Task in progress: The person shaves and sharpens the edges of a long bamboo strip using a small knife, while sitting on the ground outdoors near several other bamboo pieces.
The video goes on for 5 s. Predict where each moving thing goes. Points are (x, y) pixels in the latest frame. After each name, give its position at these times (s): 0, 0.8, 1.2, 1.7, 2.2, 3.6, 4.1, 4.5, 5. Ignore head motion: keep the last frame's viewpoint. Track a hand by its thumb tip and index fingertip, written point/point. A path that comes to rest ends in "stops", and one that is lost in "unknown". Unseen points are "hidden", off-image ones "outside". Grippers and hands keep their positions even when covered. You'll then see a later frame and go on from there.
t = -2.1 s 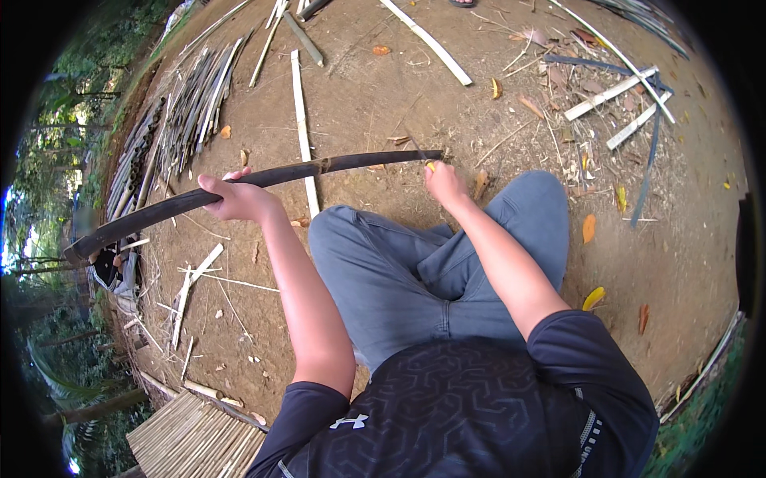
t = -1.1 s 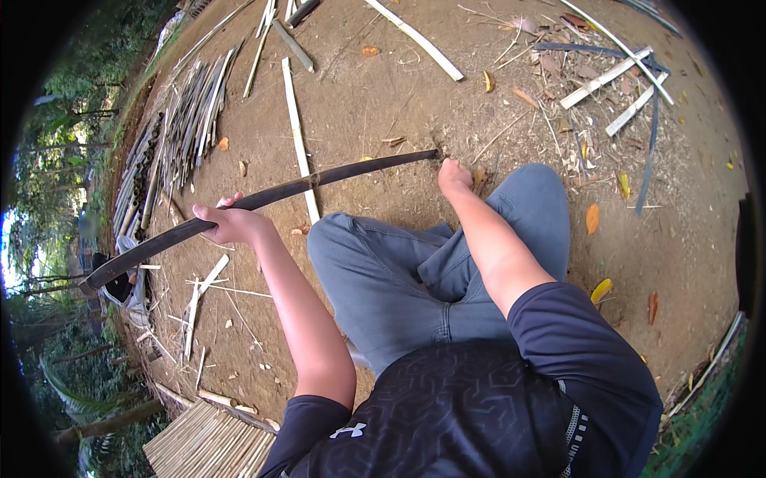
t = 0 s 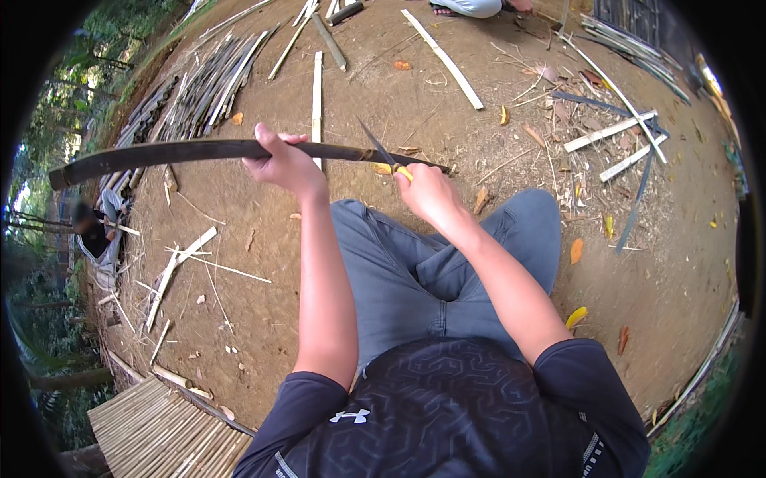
long bamboo strip with dark outer skin: (254, 148) (292, 106) (272, 112) (258, 123) (258, 128) (271, 151) (270, 151) (281, 148) (278, 141)
small knife with yellow handle: (394, 164) (429, 154) (438, 168) (409, 157) (433, 166) (426, 177) (431, 181) (416, 177) (439, 180)
left hand: (258, 126)/(264, 136) (311, 87)/(312, 102) (295, 95)/(295, 107) (288, 103)/(289, 114) (276, 109)/(279, 118) (251, 132)/(260, 141) (254, 128)/(260, 138) (248, 124)/(254, 133) (254, 120)/(258, 130)
right hand: (403, 175)/(413, 182) (432, 166)/(444, 172) (440, 176)/(451, 183) (419, 171)/(432, 177) (431, 175)/(440, 180) (426, 186)/(428, 185) (435, 188)/(439, 191) (430, 187)/(431, 188) (437, 186)/(444, 190)

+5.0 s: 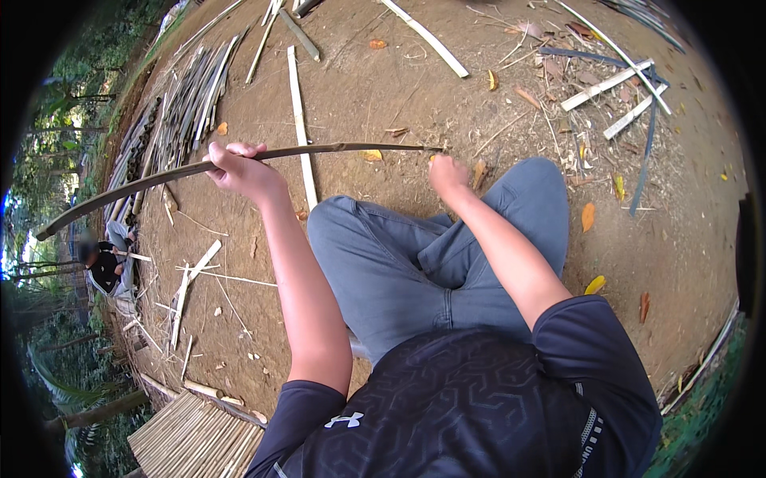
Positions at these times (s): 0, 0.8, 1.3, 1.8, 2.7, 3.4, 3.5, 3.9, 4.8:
long bamboo strip with dark outer skin: (245, 158) (250, 157) (261, 161) (266, 157) (266, 175) (243, 99) (241, 91) (234, 96) (216, 135)
small knife with yellow handle: (433, 159) (443, 156) (450, 156) (447, 159) (489, 126) (469, 138) (460, 138) (491, 95) (375, 131)
left hand: (215, 143)/(224, 151) (213, 144)/(224, 151) (211, 153)/(219, 159) (209, 150)/(215, 157) (212, 177)/(220, 180) (246, 83)/(228, 78) (239, 83)/(232, 69) (232, 108)/(252, 80) (216, 137)/(256, 116)
right hand: (432, 166)/(440, 169) (447, 166)/(448, 168) (449, 164)/(451, 167) (449, 168)/(449, 170) (489, 134)/(492, 134) (475, 140)/(469, 153) (470, 139)/(460, 154) (503, 97)/(475, 108) (377, 134)/(394, 144)

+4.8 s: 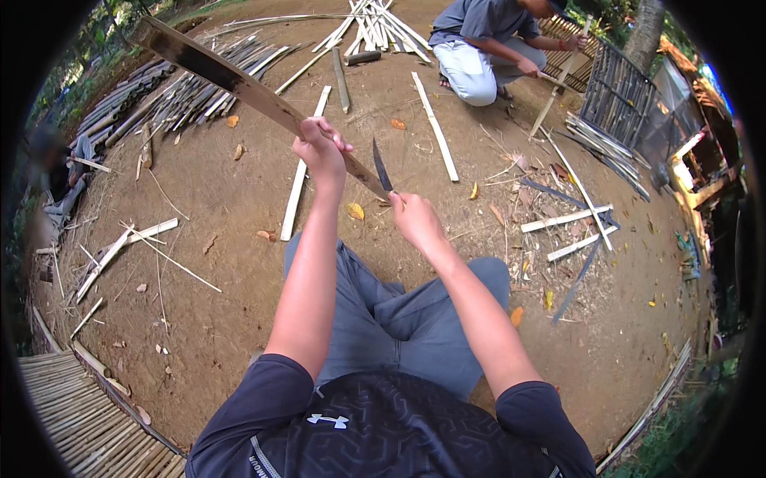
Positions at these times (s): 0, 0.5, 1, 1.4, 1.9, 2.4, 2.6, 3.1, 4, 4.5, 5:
long bamboo strip with dark outer skin: (293, 121) (312, 110) (326, 116) (342, 116) (368, 102) (377, 100) (375, 102) (342, 106) (275, 135) (287, 144) (296, 148)
small knife with yellow handle: (390, 191) (397, 190) (396, 184) (401, 185) (415, 186) (418, 188) (418, 189) (414, 204) (392, 208) (408, 215) (392, 210)
left hand: (301, 122)/(325, 129) (329, 114)/(345, 133) (332, 111)/(348, 129) (349, 111)/(361, 129) (377, 100)/(383, 116) (390, 101)/(393, 122) (386, 105)/(391, 125) (359, 111)/(369, 129) (285, 142)/(315, 145) (273, 141)/(301, 147) (263, 135)/(291, 139)
right hand: (393, 194)/(397, 208) (401, 195)/(405, 207) (398, 187)/(405, 202) (404, 192)/(411, 205) (417, 191)/(422, 203) (419, 194)/(426, 207) (419, 197)/(425, 210) (414, 206)/(421, 218) (396, 215)/(403, 224) (401, 221)/(405, 230) (390, 214)/(396, 218)

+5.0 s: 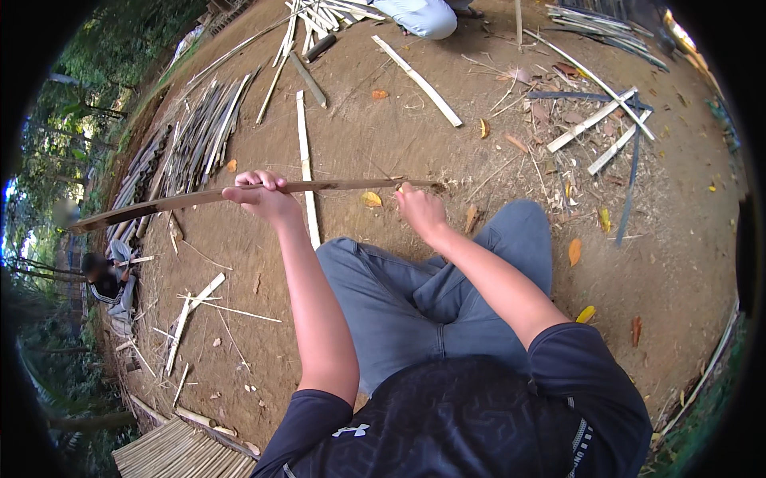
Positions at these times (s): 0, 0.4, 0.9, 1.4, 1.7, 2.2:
long bamboo strip with dark outer skin: (257, 190) (269, 189) (274, 172) (282, 171) (286, 177) (291, 178)
small knife with yellow handle: (400, 188) (411, 192) (426, 187) (438, 188) stops
left hand: (218, 199)/(252, 183) (214, 201)/(252, 182) (215, 181)/(253, 164) (212, 187)/(250, 168) (212, 193)/(250, 173) (210, 192)/(245, 176)
right hand: (398, 193)/(409, 193) (418, 195)/(423, 196) (423, 194)/(430, 199) (426, 194)/(433, 200) (436, 202)/(437, 203) (442, 201)/(443, 198)

